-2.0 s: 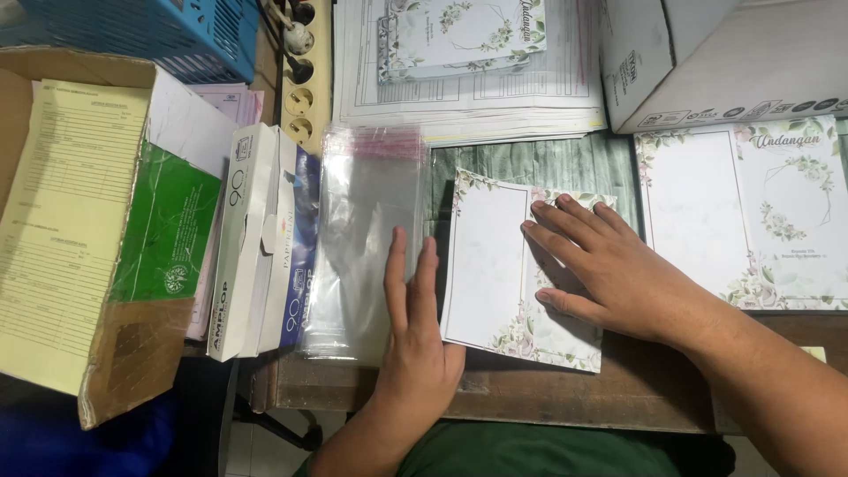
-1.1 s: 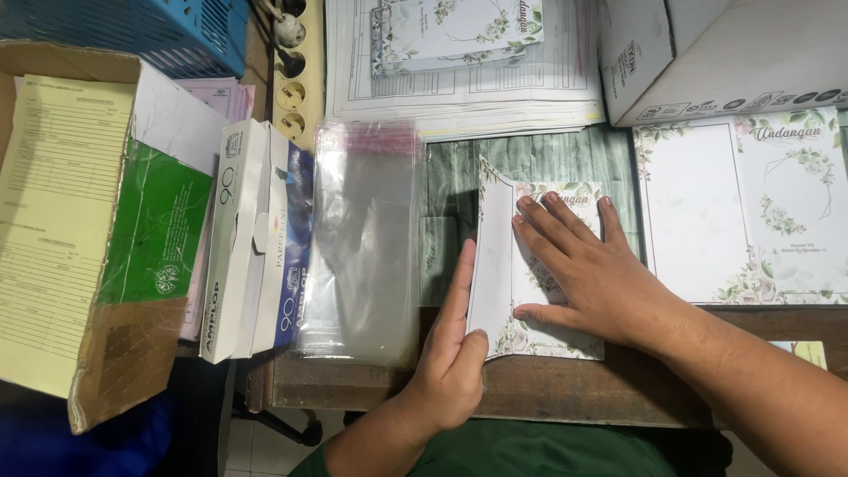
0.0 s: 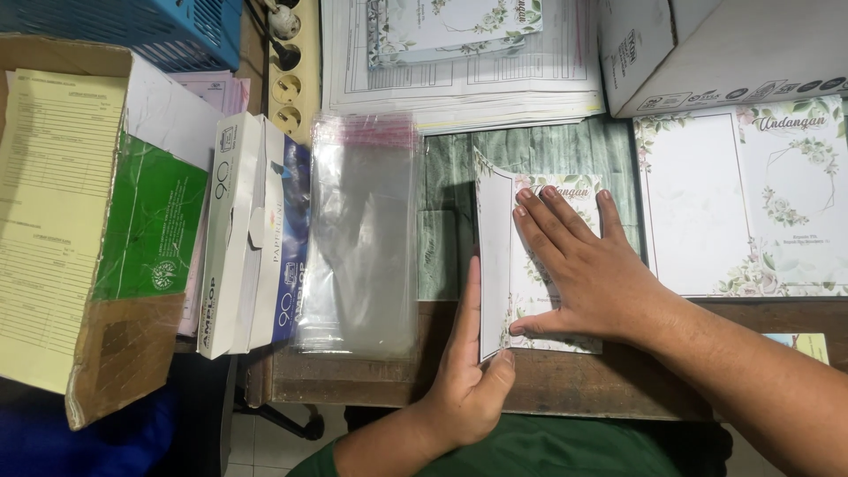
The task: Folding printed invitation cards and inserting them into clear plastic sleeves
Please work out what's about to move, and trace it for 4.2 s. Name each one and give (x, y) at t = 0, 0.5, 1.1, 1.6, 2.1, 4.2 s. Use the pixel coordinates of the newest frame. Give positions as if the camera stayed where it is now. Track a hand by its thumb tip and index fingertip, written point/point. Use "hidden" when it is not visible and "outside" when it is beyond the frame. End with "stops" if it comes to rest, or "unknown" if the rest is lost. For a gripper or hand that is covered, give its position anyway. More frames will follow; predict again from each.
floral invitation card: (527, 262) (534, 262) (539, 261) (537, 262) (529, 252) outside
left hand: (507, 349)/(475, 262) (508, 338)/(491, 266) (506, 339)/(495, 265) (505, 339)/(492, 263) (491, 329)/(475, 261) (484, 354)/(499, 277)
right hand: (512, 334)/(515, 208) (512, 338)/(517, 208) (521, 270)/(521, 194) (530, 258)/(520, 190) (546, 318)/(515, 262) (846, 278)/(842, 242)

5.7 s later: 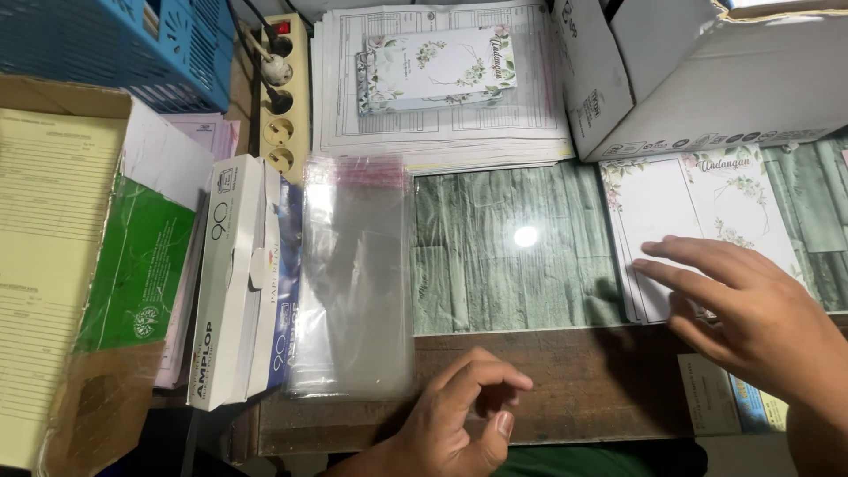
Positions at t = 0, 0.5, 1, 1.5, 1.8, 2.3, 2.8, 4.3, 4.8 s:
floral invitation card with blue-trimmed inside: hidden hidden hidden hidden (433, 60) (469, 94) (455, 306) (468, 264) (448, 273)
floral invitation card in clear sleeve: (441, 64) (441, 64) (441, 64) (442, 75) (439, 53) (476, 90) (464, 311) (487, 288) (512, 304)
clear plastic sleeve: hidden hidden hidden hidden (437, 60) (474, 94) (476, 301) (480, 261) (462, 265)
left hand: (506, 412)/(528, 386) (417, 334)/(395, 327) (414, 320)/(399, 316) (417, 326)/(407, 319) (413, 320)/(407, 305) (417, 314)/(411, 291) (296, 266)/(402, 247) (361, 284)/(395, 310) (364, 282)/(403, 283)
right hand: (672, 311)/(643, 265) (522, 153)/(495, 101) (487, 132)/(470, 87) (500, 110)/(502, 113) (523, 71)/(513, 62) (538, 81)/(533, 52) (561, 340)/(562, 343) (655, 220)/(668, 198) (673, 202)/(675, 178)

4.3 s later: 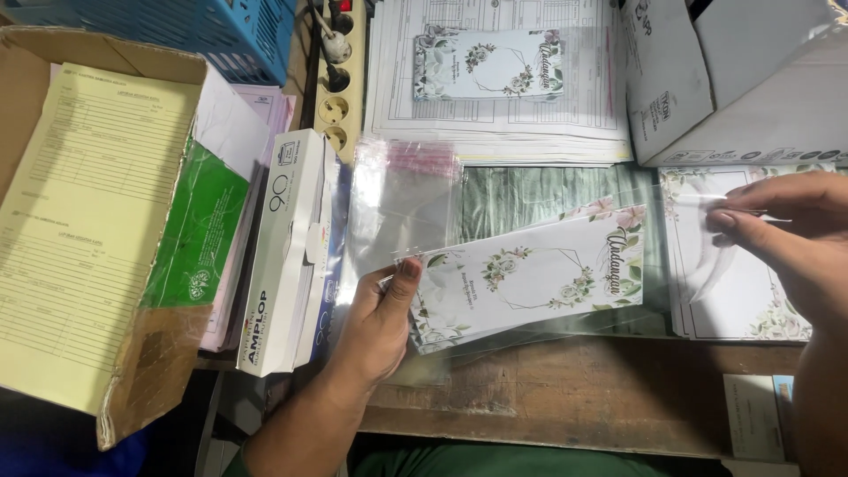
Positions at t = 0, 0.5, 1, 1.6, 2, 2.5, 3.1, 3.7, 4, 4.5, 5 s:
floral invitation card with blue-trimmed inside: (519, 254) (499, 261) (478, 265) (468, 251) (460, 253) (473, 283) (496, 291) (494, 289) (505, 301) (578, 268) (634, 244)
floral invitation card in clear sleeve: (530, 281) (554, 300) (552, 367) (553, 356) (558, 340) (520, 211) (482, 81) stops
clear plastic sleeve: (533, 252) (511, 254) (490, 258) (480, 242) (469, 247) (484, 281) (515, 287) (516, 292) (529, 308) (546, 312) (499, 312)
left hand: (412, 263)/(439, 293) (416, 262)/(449, 267) (417, 265)/(444, 254) (408, 265)/(435, 246) (416, 270)/(431, 247) (434, 270)/(407, 219) (428, 286)/(389, 225) (432, 278)/(389, 222) (447, 284)/(410, 222) (435, 293)/(421, 264) (422, 330)/(434, 304)
right hand: (718, 227)/(735, 206) (741, 210)/(748, 185) (597, 364)/(567, 302) (584, 392)/(557, 306) (617, 300)/(587, 286) unknown

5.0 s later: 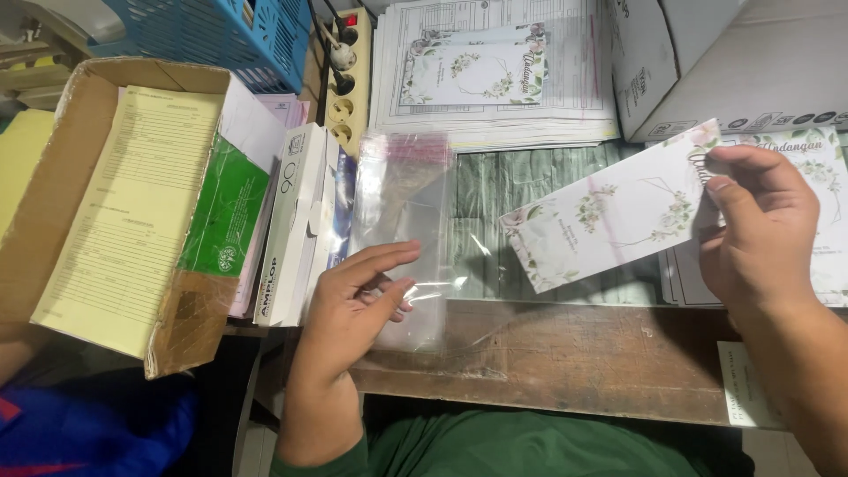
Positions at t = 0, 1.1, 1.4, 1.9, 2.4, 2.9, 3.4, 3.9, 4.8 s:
floral invitation card with blue-trimmed inside: (613, 209) (621, 199) (613, 200) (605, 209) (607, 280) (582, 270) stops
clear plastic sleeve: (470, 265) (402, 241) stops
left hand: (407, 285)/(417, 263) (394, 295)/(383, 276) (426, 300)/(390, 277) (456, 303)/(424, 259) (608, 379)/(548, 252) (590, 363)/(537, 246) (591, 365)/(543, 248) (596, 367)/(552, 248) (594, 366)/(553, 248)
right hand: (712, 182)/(720, 159) (715, 183)/(713, 163) (702, 186)/(701, 153) (690, 196)/(687, 160) (656, 254)/(633, 205) (607, 305)/(600, 214) (598, 326)/(588, 214) (585, 336)/(577, 211) (593, 322)/(582, 206)

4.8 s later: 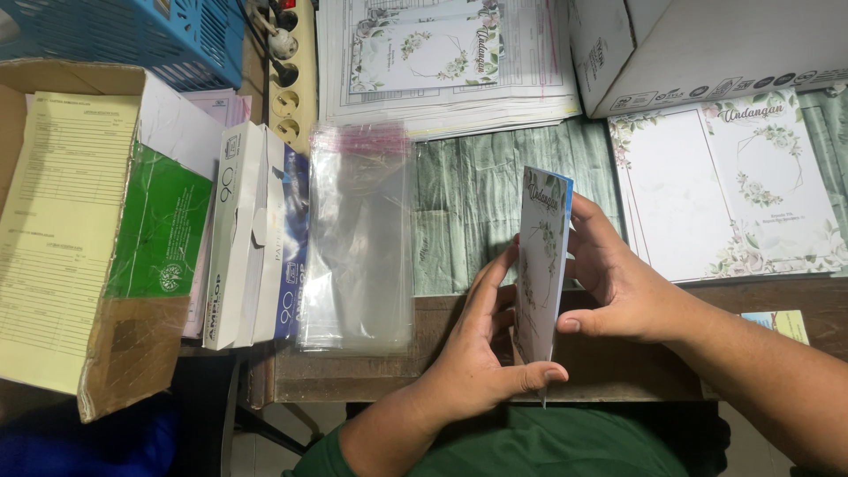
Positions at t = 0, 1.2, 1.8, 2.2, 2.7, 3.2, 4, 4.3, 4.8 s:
floral invitation card with blue-trimmed inside: (542, 272) (538, 274) (534, 275) (529, 274) (517, 238) (595, 266) (537, 208) (529, 207) (485, 228)
left hand: (563, 371)/(516, 244) (560, 372)/(513, 244) (562, 374)/(509, 243) (564, 374)/(503, 239) (498, 344)/(470, 242) (564, 463)/(519, 287) (513, 314)/(488, 251) (500, 303)/(435, 231) (431, 281)/(407, 238)
right hand: (561, 323)/(543, 197) (566, 320)/(533, 213) (573, 308)/(536, 217) (567, 310)/(526, 244) (575, 254)/(576, 197) (577, 264)/(569, 220) (652, 192)/(596, 250) (569, 265)/(565, 270) (655, 250)/(586, 206)

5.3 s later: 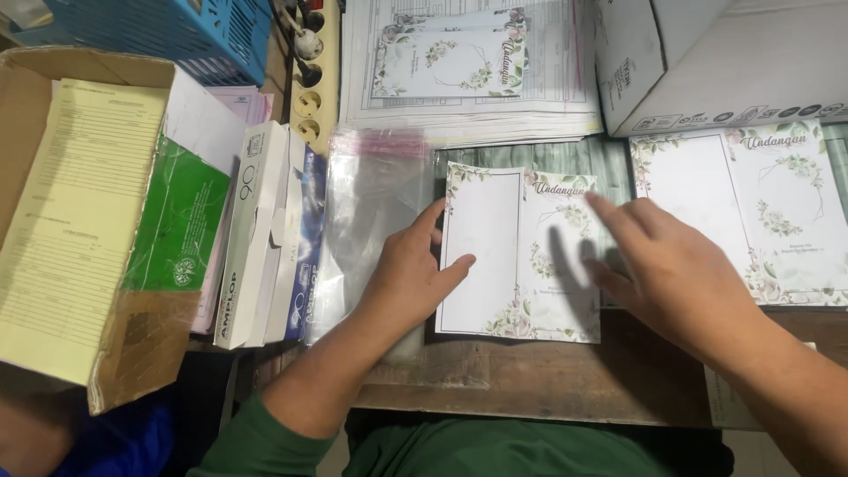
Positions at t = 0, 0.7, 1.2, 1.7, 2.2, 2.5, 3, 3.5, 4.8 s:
right hand: (590, 271)/(586, 199) (552, 250)/(518, 207) (548, 338)/(526, 320) (550, 250)/(523, 212) (535, 349)/(519, 332) (563, 316)/(518, 252) (562, 309)/(523, 254) (552, 334)/(519, 280) (532, 333)/(528, 325)

